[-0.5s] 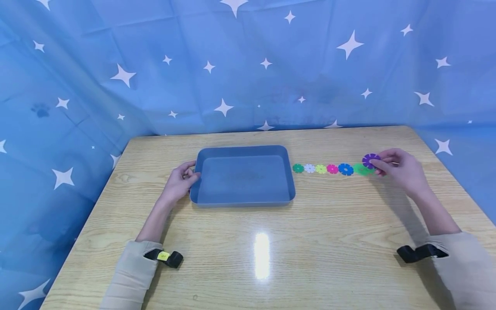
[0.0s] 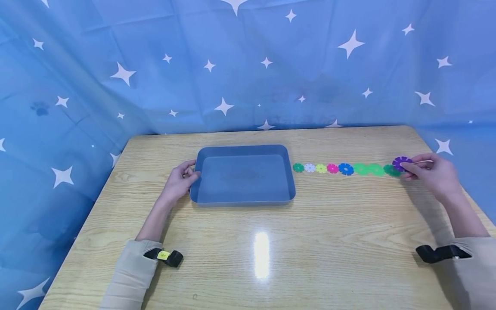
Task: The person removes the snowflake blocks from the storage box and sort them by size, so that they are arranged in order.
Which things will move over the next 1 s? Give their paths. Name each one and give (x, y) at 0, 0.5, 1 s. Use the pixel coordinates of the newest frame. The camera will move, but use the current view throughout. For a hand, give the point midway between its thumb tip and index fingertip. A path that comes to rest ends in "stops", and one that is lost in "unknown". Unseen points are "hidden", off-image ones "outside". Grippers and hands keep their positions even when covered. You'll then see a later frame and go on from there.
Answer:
purple snowflake block: (402, 164) (412, 171) (407, 171)
right hand: (413, 164) (425, 169) (420, 171)

